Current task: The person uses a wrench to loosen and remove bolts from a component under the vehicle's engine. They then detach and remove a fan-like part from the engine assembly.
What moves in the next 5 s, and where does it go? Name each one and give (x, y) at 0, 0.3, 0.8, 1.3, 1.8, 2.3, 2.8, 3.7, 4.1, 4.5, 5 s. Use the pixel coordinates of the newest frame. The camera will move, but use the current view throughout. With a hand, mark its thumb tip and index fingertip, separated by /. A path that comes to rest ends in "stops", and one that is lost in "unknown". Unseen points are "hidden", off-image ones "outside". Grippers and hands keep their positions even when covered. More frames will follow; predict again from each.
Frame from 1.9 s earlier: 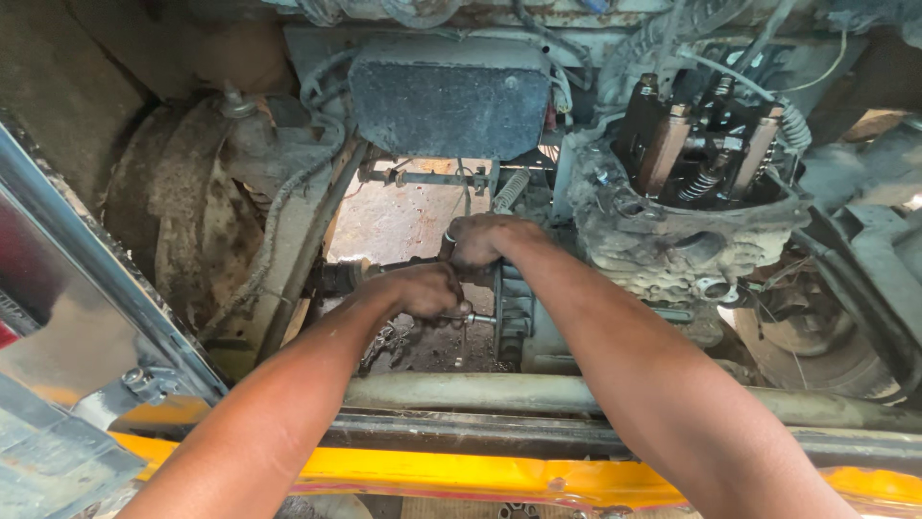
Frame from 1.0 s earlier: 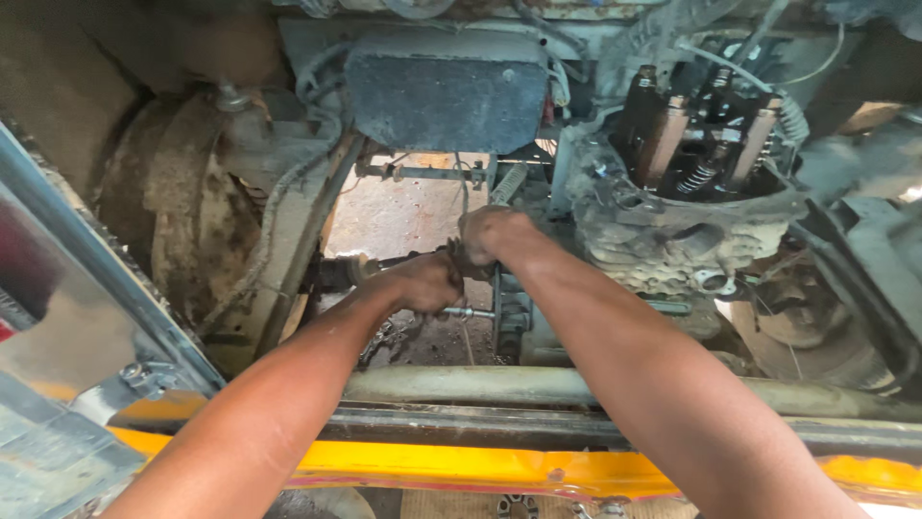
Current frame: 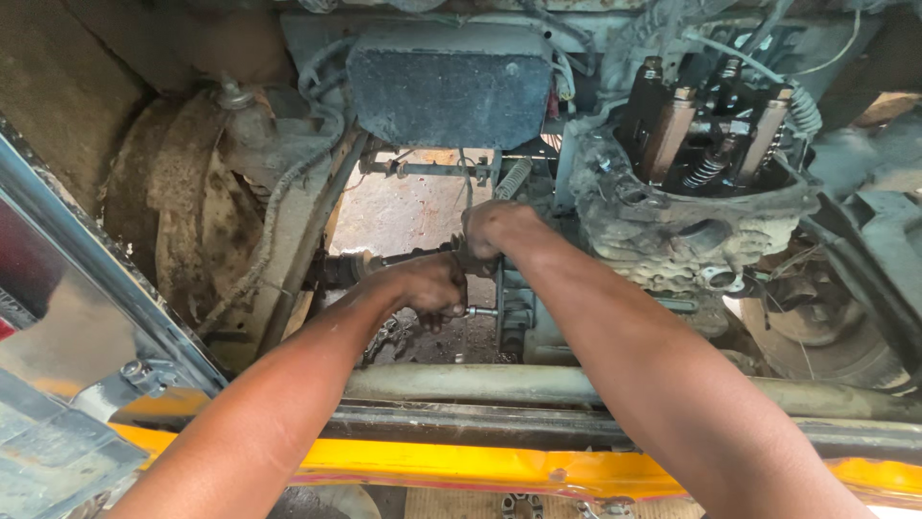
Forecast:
chrome socket with extension bar: (480, 310) (476, 311) (437, 214) (417, 217) (493, 272) (496, 274) (494, 278) (489, 284) (486, 273) stops
thin ring spanner: (462, 337) (461, 338) (422, 250) (450, 210) (478, 170) (490, 199) (489, 203) (478, 218) (477, 206) (474, 201) (472, 200)
left hand: (461, 305)/(455, 314) (452, 303)/(447, 315) (404, 207)/(415, 221) (406, 214)/(402, 210) (469, 258)/(468, 260) (485, 259)/(482, 271) (495, 267)/(498, 284) (471, 279)/(489, 268) (463, 271)/(489, 266) (459, 269)/(487, 264) (466, 265)/(474, 258)
right hand: (495, 250)/(496, 245) (489, 249)/(489, 241) (444, 236)/(449, 223) (439, 242)/(435, 224) (468, 184)/(464, 203) (490, 196)/(494, 197) (489, 197)/(497, 197) (469, 178)/(487, 167) (473, 177)/(487, 165) (476, 172)/(489, 162) (458, 171)/(481, 165)

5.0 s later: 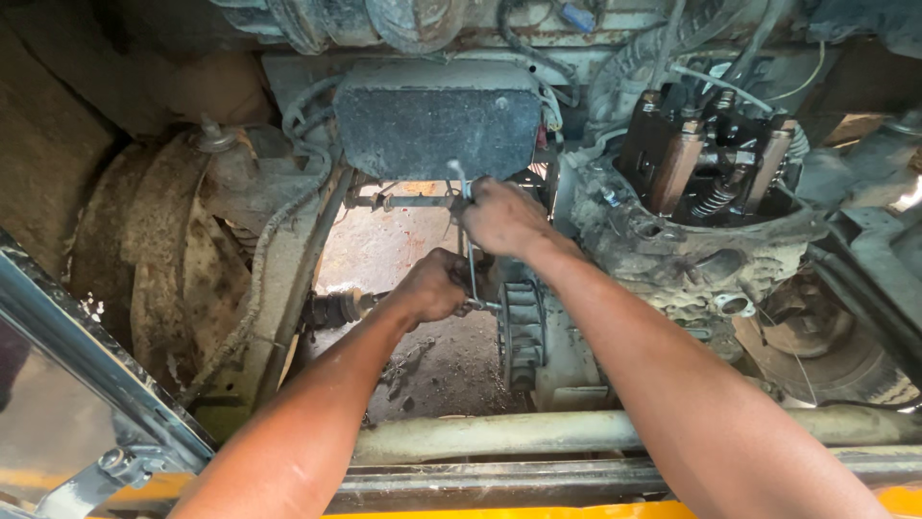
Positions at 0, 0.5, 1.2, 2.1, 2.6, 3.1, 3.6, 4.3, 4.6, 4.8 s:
chrome socket with extension bar: (486, 304) (485, 304) hidden hidden (465, 296) hidden hidden hidden (458, 298) (457, 299)
thin ring spanner: (470, 235) (467, 235) (462, 259) (438, 242) (435, 247) (451, 234) (440, 247) (439, 216) (445, 233) (448, 235)
left hand: (465, 301)/(473, 293) (467, 301)/(474, 290) (459, 286)/(456, 275) (473, 275)/(463, 276) (463, 277)/(455, 284) (479, 204)/(461, 220) (462, 185)/(445, 194) (450, 291)/(452, 258) (451, 294)/(450, 271) (447, 292)/(443, 268)
right hand: (455, 206)/(477, 199) (462, 206)/(476, 198) (470, 278)/(489, 287) (427, 262)/(466, 266) (494, 340)/(500, 327) (497, 331)/(498, 317) (469, 322)/(473, 311) (466, 320)/(472, 284) stops

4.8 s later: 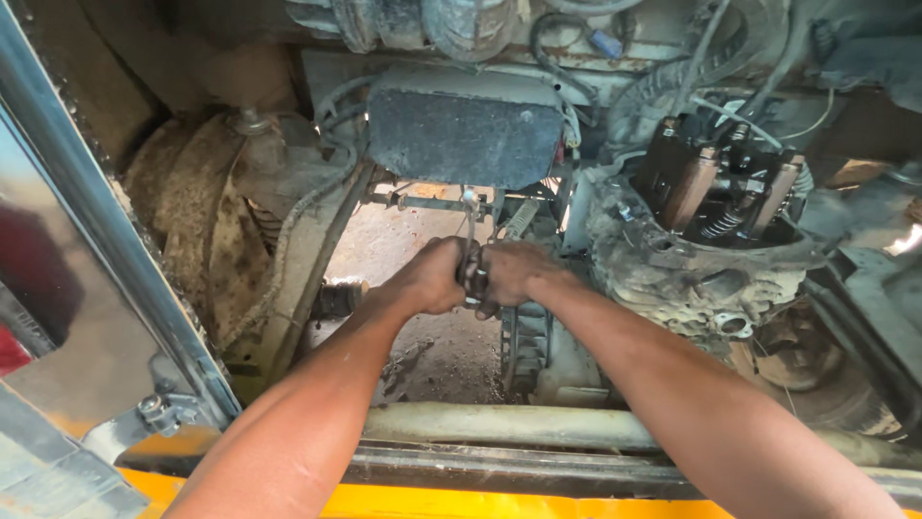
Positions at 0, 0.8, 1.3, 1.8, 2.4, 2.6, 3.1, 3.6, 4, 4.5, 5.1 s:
thin ring spanner: (470, 239) (467, 287) (463, 303) (447, 229) (464, 240) (473, 235) (474, 286) (470, 304) (467, 318) (453, 354) (459, 361)
left hand: (464, 294)/(462, 270) (462, 312)/(472, 305) (464, 314)/(473, 308) (463, 269)/(460, 268) (461, 295)/(470, 274) (476, 287)/(479, 268) (477, 273)/(470, 279) (472, 285)/(470, 294) (469, 319)/(469, 312) (469, 296)/(468, 316) (472, 322)/(475, 315)
right hand: (481, 317)/(488, 289) (501, 302)/(489, 290) (494, 305)/(501, 296) (504, 303)/(496, 296) (496, 306)/(492, 292) (493, 325)/(491, 296) (500, 315)/(502, 297) (500, 321)/(499, 292) (497, 316)/(505, 293) (497, 302)/(504, 291) (491, 312)/(498, 297)

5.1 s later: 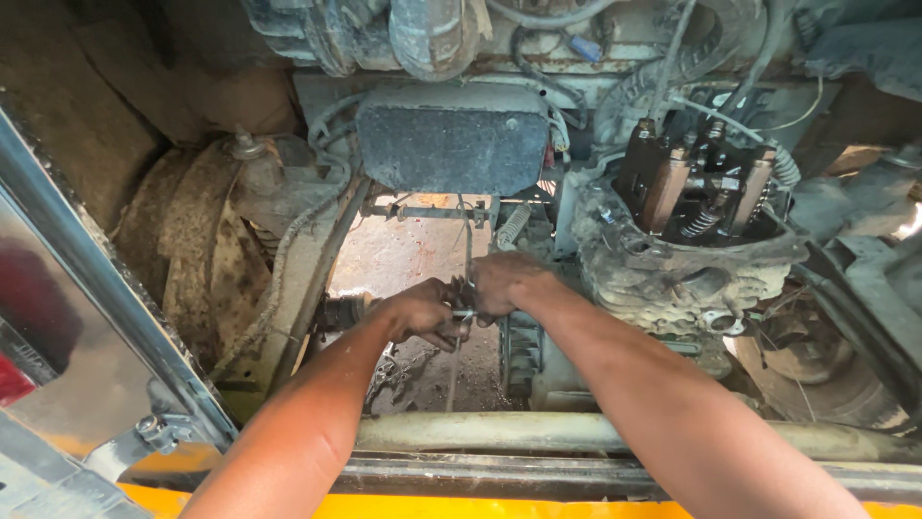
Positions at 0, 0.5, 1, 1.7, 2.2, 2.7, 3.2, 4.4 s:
chrome socket with extension bar: (464, 313) (436, 312) (450, 312) (469, 313) (466, 310) (463, 307) (463, 305) (472, 317)
left hand: (465, 329)/(469, 322) (447, 322)/(452, 322) (439, 359)/(446, 349) (459, 304)/(456, 321) (461, 297)/(466, 312) (462, 310)/(464, 312) (459, 302)/(460, 301) (465, 323)/(466, 317)

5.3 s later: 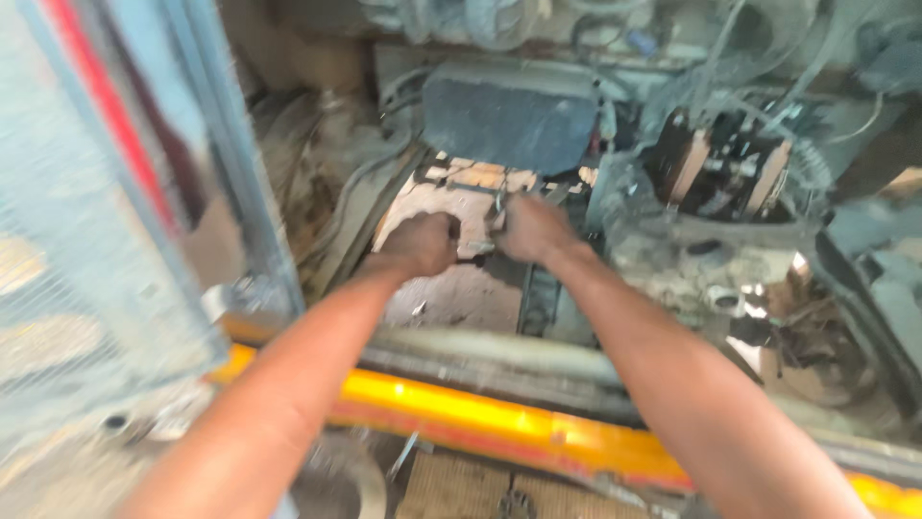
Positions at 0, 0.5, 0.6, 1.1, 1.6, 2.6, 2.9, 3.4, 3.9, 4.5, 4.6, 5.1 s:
chrome socket with extension bar: (433, 303) (363, 330) (336, 357) hidden hidden hidden (341, 492) (365, 352) hidden hidden hidden hidden
larger offset ring spanner: hidden hidden hidden hidden hidden (427, 459) (382, 474) (412, 382) (502, 239) (506, 243) (512, 262) (506, 202)
left hand: (442, 248)/(447, 241) (344, 342)/(350, 319) (314, 371)/(315, 351) (331, 475)/(321, 460) (365, 488)/(352, 471) (380, 459)/(355, 446) (348, 450)/(334, 465) (366, 295)/(381, 320) (484, 251)/(467, 257) (484, 290)/(479, 269) (485, 292)/(479, 270) (472, 289)/(464, 267)
right hand: (493, 241)/(496, 226) (366, 301)/(376, 298) (339, 338)/(367, 325) (402, 488)/(395, 473) (431, 470)/(421, 450) (422, 458)/(427, 450) (379, 482)/(378, 477) (375, 307)/(376, 340) (518, 259)/(528, 253) (523, 264)/(535, 261) (525, 274)/(537, 272) (523, 232)/(530, 226)

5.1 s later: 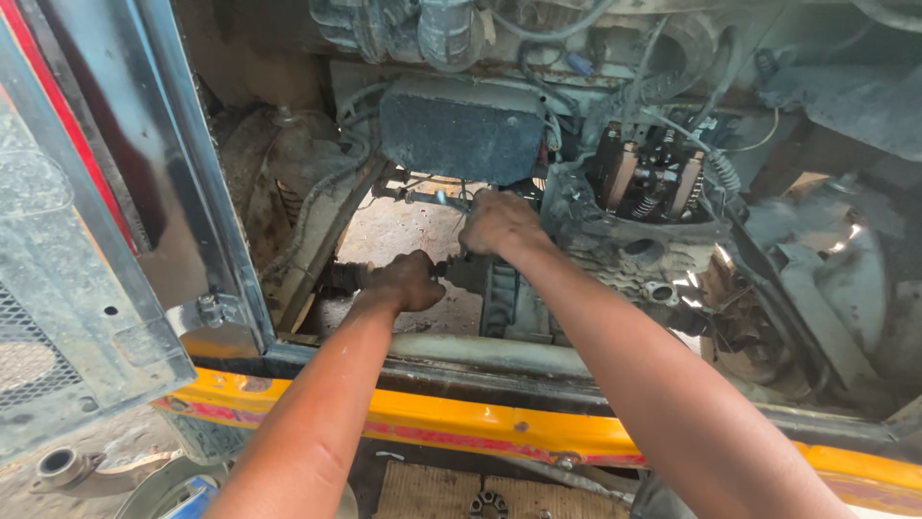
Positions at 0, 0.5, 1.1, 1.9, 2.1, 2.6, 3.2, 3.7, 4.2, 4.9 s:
chrome socket with extension bar: hidden (435, 291) (468, 288) (471, 294) (464, 293) stops
larger offset ring spanner: (461, 206) (471, 240) (474, 245) (469, 246) (465, 226) (466, 239) (459, 200) (447, 223) (439, 232) (434, 232)
left hand: (433, 291)/(424, 271) (438, 262)/(429, 265) (459, 263)/(462, 267) (457, 285)/(455, 291) (445, 284)/(457, 285) (441, 280)/(447, 279) (434, 288)/(447, 288) (435, 272)/(445, 284) (439, 262)/(448, 281) (430, 287)/(438, 287)
right hand: (479, 234)/(485, 228) (481, 253)/(490, 246) (485, 250)/(491, 247) (484, 251)/(491, 249) (472, 233)/(478, 242) (470, 208)/(451, 204) (442, 215)/(453, 234) (437, 243)/(448, 249) (432, 253)/(434, 243) (422, 245)/(443, 246)

